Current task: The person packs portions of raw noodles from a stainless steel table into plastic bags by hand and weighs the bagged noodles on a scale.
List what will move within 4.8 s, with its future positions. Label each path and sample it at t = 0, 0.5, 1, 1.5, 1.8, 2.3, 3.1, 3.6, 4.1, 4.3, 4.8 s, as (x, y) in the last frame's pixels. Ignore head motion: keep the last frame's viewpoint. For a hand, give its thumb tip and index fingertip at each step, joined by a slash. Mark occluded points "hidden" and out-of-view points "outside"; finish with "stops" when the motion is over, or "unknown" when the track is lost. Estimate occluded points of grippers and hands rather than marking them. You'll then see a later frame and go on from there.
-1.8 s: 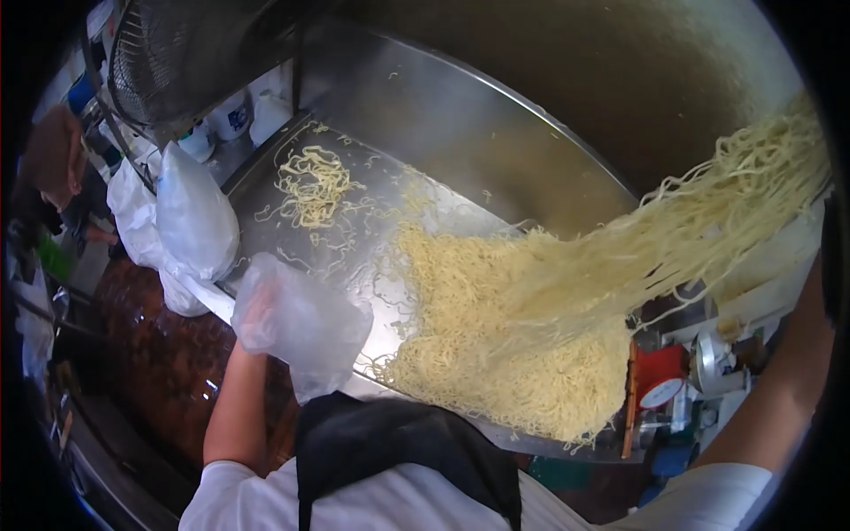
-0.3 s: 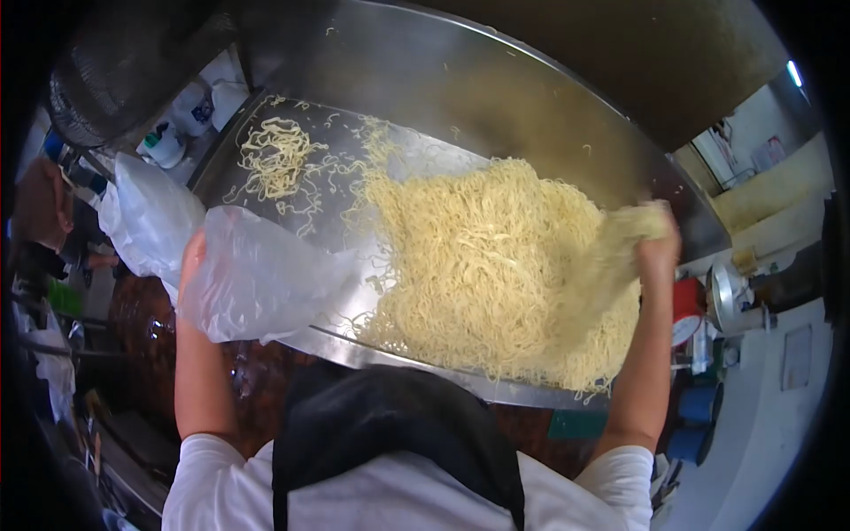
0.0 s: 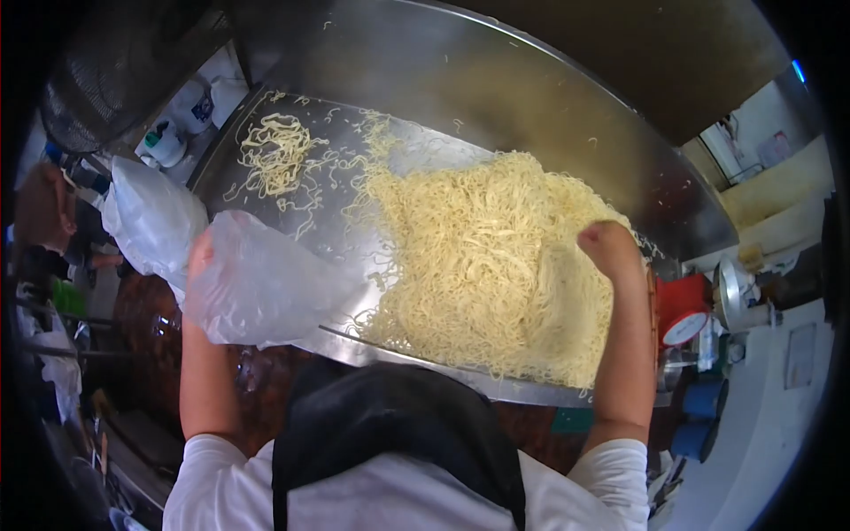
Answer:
clear plastic bag: (263, 284) (247, 310) (246, 304) (234, 330) (228, 332) (272, 312) (247, 329) (237, 344) (228, 348) (224, 339) (269, 292)
short thick noodle scrap: hidden hidden outside (336, 135) (313, 155) (313, 155) (313, 155) (313, 155) hidden hidden hidden
long thick noodle strand: hidden hidden hidden hidden hidden hidden (471, 76) (288, 57) (294, 140) (301, 192) (301, 192)
left hand: (223, 224)/(240, 226) (199, 266)/(215, 264) (213, 258)/(226, 258) (197, 292)/(208, 289) (201, 299)/(210, 287) (248, 265)/(251, 250) (202, 280)/(210, 265) (235, 280)/(241, 273) (237, 285)/(245, 283) (225, 280)/(233, 277) (251, 236)/(257, 229)
right hand: (585, 246)/(585, 243) (495, 217)/(494, 216) outside (307, 118)/(311, 110) (388, 130)/(393, 124) (529, 236)/(544, 242) outside outside/(214, 5) (242, 115)/(262, 93) (308, 133)/(323, 111) (521, 332)/(561, 288)

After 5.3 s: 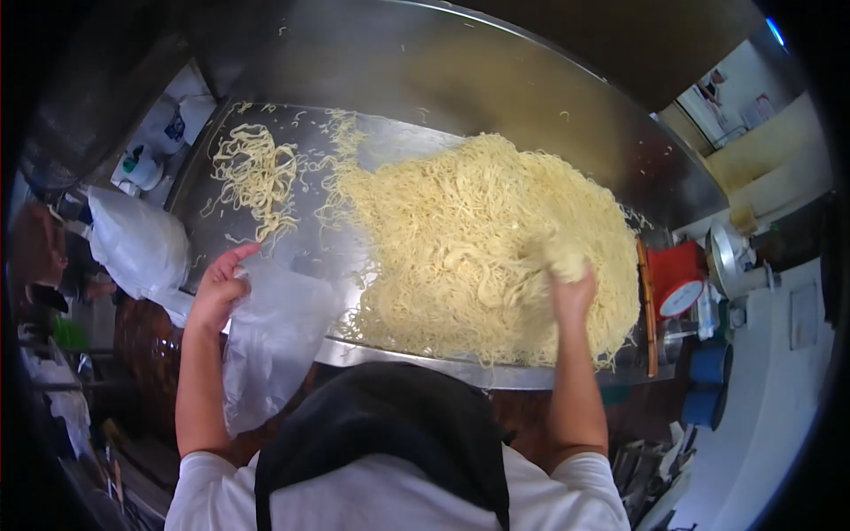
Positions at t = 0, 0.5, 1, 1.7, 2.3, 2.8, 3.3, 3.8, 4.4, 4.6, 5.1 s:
clear plastic bag: (272, 339) (246, 311) (315, 157) (574, 118) (413, 148) (347, 236) (312, 276) (349, 320) (349, 311) (362, 324) (348, 311)
large handful of noodles: (558, 259) (633, 149) (435, 258) (436, 238) (391, 173) (341, 236) (325, 281) (331, 259) (303, 220) (264, 201) (216, 65)
left hand: (248, 280)/(258, 258) (229, 236)/(240, 230) (225, 105)/(240, 101) (445, 82)/(448, 78) (399, 227)/(401, 205) (308, 184)/(314, 167) (244, 215)/(248, 204) (373, 284)/(368, 237) (252, 239)/(287, 190) (189, 204)/(242, 148) unknown
right hand: (549, 268)/(569, 257) (712, 144)/(692, 101) (454, 279)/(459, 249) (444, 222)/(460, 152) (381, 163)/(386, 152) (323, 221)/(340, 190) (384, 275)/(382, 239) (331, 280)/(320, 243) (524, 246)/(522, 233) (552, 255)/(553, 239) (401, 296)/(425, 162)

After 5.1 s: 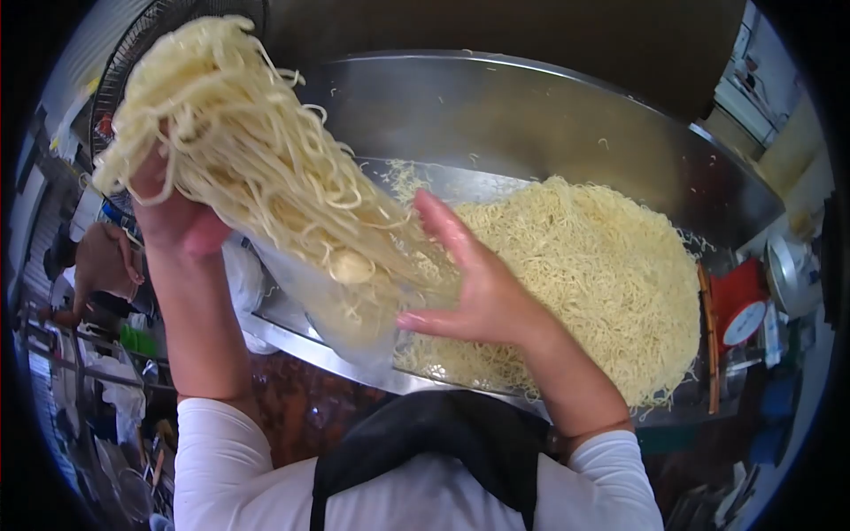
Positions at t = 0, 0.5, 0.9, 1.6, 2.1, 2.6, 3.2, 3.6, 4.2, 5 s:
clear plastic bag: (345, 312) (370, 281) (431, 311) (396, 295) (355, 312) (383, 320) (358, 315) (368, 319) (361, 322) (395, 330)
large handful of noodles: (252, 153) (296, 140) (434, 285) (405, 294) (378, 319) (397, 317) (361, 312) (376, 321) (373, 328) (407, 336)
left hand: (132, 140)/(197, 77) (181, 116)/(257, 75) (399, 294)/(391, 268) (354, 267)/(362, 260) (293, 273)/(298, 262) (351, 319)/(352, 311) (300, 326)/(306, 308) (340, 306)/(349, 300) (316, 300)/(316, 283) (337, 328)/(343, 327)
right hand: (405, 312)/(424, 204) (590, 276)/(589, 266) (560, 260)/(562, 228) (373, 332)/(367, 331) (418, 329)/(421, 308) (457, 290)/(470, 305) (464, 270)/(479, 247) (375, 336)/(381, 325) (329, 321)/(335, 315) (385, 307)/(384, 284)

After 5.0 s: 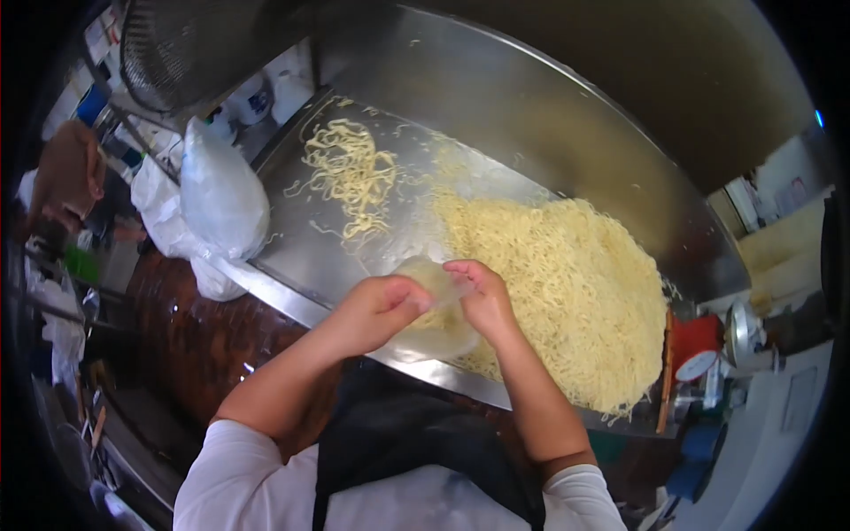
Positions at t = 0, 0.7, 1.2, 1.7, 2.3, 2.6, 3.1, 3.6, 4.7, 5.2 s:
clear plastic bag: (432, 312) (623, 419) (699, 387) (762, 337) (748, 338) stops
large handful of noodles: (432, 319) (596, 415) (680, 387) (745, 340) (737, 335) stops
small handful of noodles: hidden hidden hidden hidden hidden hidden hidden (736, 371) (697, 371) (706, 357)
left hand: (422, 309)/(422, 308) (671, 389)/(675, 394) (759, 368)/(756, 367) (796, 324)/(798, 323) (770, 335)/(765, 322) (651, 346)/(642, 333) (629, 371)/(616, 382) (755, 347)/(746, 355) (715, 345)/(710, 354) (714, 340)/(713, 342)
right hand: (452, 290)/(451, 265) (675, 449)/(674, 441) (742, 424)/(744, 416) (797, 364)/(798, 355) (775, 375)/(777, 366) (728, 408)/(726, 403) (727, 394)/(725, 389) (723, 384)/(723, 369) (693, 375)/(677, 376) (665, 364)/(660, 354)

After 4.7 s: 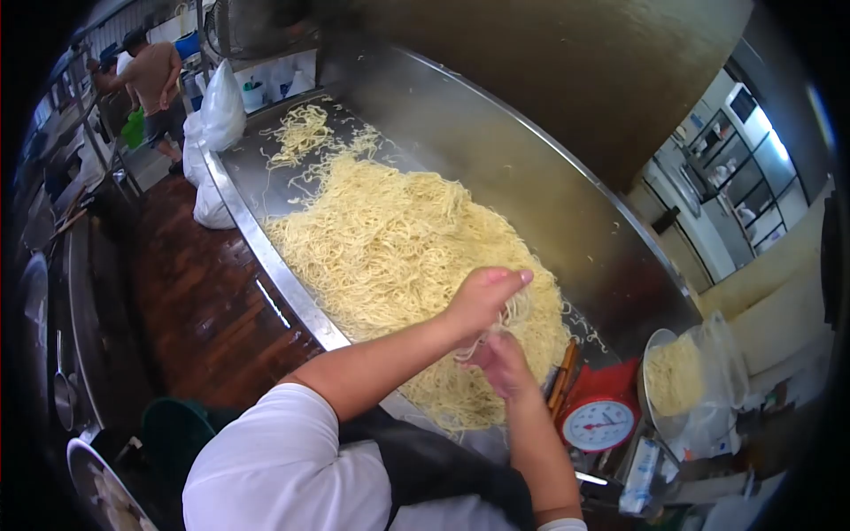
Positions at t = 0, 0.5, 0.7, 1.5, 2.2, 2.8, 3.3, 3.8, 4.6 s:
small handful of noodles: (498, 323) (482, 266) (514, 343) (561, 382) (656, 400) (750, 415) (810, 370) hidden hidden
left hand: (523, 275)/(521, 296) (488, 232)/(489, 239) (526, 319)/(526, 329) (530, 338)/(541, 375) (397, 255)/(384, 264) (502, 301)/(492, 289) (713, 392)/(728, 370) (709, 395)/(706, 390) (715, 353)/(719, 322)
right hand: (492, 329)/(468, 329) (500, 357)/(505, 352) (538, 341)/(514, 336) (575, 354)/(567, 357) (666, 389)/(655, 383) (765, 404)/(753, 398) unknown

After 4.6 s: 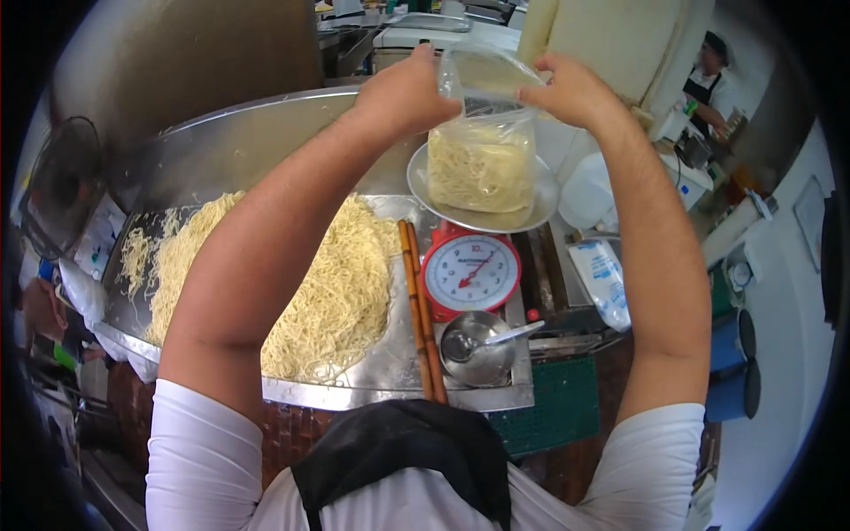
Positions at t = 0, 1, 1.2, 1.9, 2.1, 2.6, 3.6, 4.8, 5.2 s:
clear plastic bag: (482, 149) (318, 226) (315, 343) (332, 344) (343, 347) (322, 347) (349, 362) (335, 368) (336, 372)
large handful of noodles: (479, 175) (340, 270) (325, 353) (336, 356) (347, 366) (328, 366) (356, 362) (349, 371) (352, 376)
left hand: (449, 99)/(426, 72) (211, 185)/(222, 186) (244, 329)/(246, 328) (315, 367)/(299, 328) (321, 351)/(318, 342) (303, 326)/(311, 316) (345, 353)/(341, 331) (312, 351)/(324, 329) (310, 355)/(312, 347)
right hand: (521, 94)/(536, 68) (367, 90)/(362, 95) (369, 299)/(366, 301) (323, 347)/(323, 338) (331, 340)/(334, 334) (299, 330)/(300, 330) (336, 384)/(356, 378) (325, 333)/(323, 335) (320, 359)/(325, 321)

